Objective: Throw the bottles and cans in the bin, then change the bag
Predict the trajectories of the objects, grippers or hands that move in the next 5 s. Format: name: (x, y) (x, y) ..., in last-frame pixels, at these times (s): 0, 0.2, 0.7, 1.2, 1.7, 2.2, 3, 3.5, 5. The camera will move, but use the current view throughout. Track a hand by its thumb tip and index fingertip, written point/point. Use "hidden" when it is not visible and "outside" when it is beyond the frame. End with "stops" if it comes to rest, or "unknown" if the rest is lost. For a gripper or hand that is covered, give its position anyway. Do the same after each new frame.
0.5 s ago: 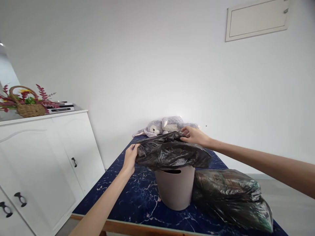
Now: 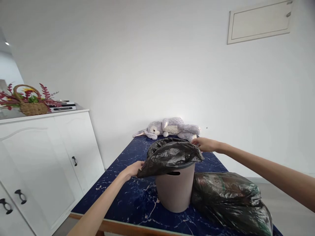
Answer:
empty black bin liner: (170, 155) (171, 156) (175, 168) (171, 165) (193, 142) (201, 142) stops
grey plastic bin: (174, 180) (174, 180) (174, 180) (173, 174) (193, 149) (200, 148) stops
filled black trash bag: (230, 201) (230, 201) (230, 201) (230, 201) (230, 201) (230, 201) (171, 191) (162, 186) (166, 172)
left hand: (148, 166)/(145, 163) (146, 154)/(145, 150) (164, 180)/(152, 150) (150, 183)/(150, 172) (148, 179)/(150, 176) (151, 182)/(152, 177) (162, 191)/(163, 183) (169, 199)/(177, 191) (147, 168)/(153, 168)
right hand: (190, 147)/(189, 146) (191, 142)/(186, 137) (211, 202)/(203, 204) (179, 172)/(180, 164) (195, 143)/(197, 138) (257, 202)/(244, 171) (199, 197)/(195, 186) (193, 187)/(188, 178) (180, 176)/(183, 179)

